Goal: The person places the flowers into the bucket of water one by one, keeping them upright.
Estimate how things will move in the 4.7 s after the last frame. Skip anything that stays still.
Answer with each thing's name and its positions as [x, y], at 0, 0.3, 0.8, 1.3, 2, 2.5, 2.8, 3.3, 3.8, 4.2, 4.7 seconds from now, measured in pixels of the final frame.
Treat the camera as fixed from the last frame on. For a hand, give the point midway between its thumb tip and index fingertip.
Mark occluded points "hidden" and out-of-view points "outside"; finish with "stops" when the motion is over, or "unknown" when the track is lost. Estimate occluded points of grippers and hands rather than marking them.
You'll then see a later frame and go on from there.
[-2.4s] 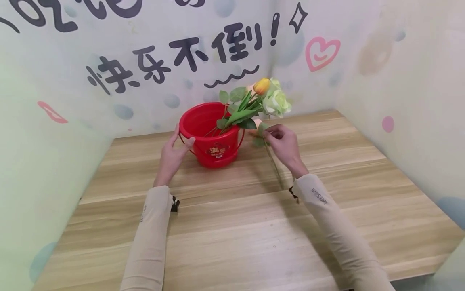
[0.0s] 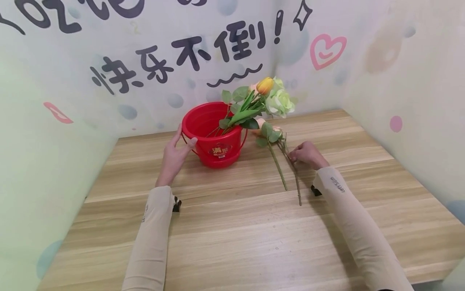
peach rose with dark stem: [291, 162] [292, 163] [292, 162] [296, 152] [302, 134] [306, 126] [305, 122] [297, 118] [283, 118] [273, 116] [266, 113]
right hand: [288, 157] [287, 159] [289, 158] [293, 148] [300, 134] [306, 126] [304, 123] [295, 121] [281, 121] [272, 118] [264, 113]

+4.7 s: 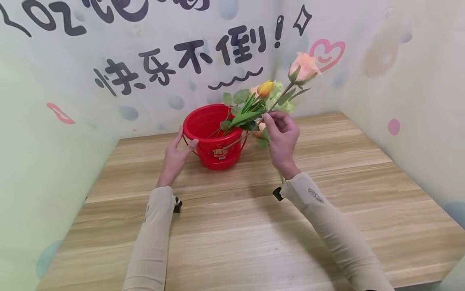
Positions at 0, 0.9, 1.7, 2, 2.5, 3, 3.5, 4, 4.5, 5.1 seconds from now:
peach rose with dark stem: [267, 115] [258, 102] [248, 107] [243, 109] [237, 117] stops
right hand: [265, 115] [255, 106] [246, 110] [240, 113] [237, 127] [258, 136] [277, 143] [278, 146] [276, 149] [275, 152]

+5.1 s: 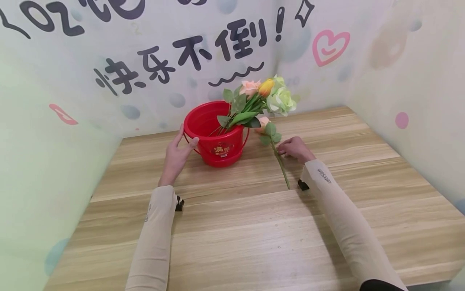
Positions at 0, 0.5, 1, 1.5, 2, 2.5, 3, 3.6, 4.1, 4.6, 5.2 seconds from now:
peach rose with green stem: [276, 151] [276, 151] [276, 150] [276, 151] [277, 154] [281, 154] [285, 149] [292, 130] [305, 122] [306, 117] [286, 116]
right hand: [277, 149] [275, 149] [274, 149] [273, 151] [277, 151] [280, 152] [282, 147] [290, 131] [304, 123] [305, 117] [285, 115]

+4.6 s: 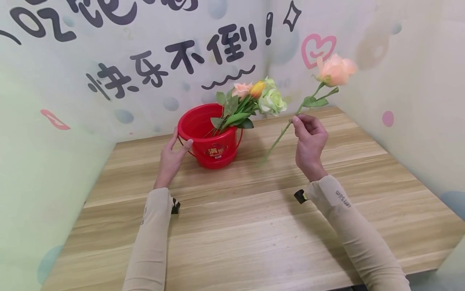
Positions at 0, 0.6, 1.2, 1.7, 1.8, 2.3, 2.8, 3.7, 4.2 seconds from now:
peach rose with green stem: [295, 116] [276, 115] [254, 111] [250, 107] [249, 107] [250, 104] [244, 106] [239, 108] [236, 111]
right hand: [295, 117] [276, 115] [254, 113] [248, 110] [248, 109] [248, 105] [242, 107] [236, 110] [233, 113]

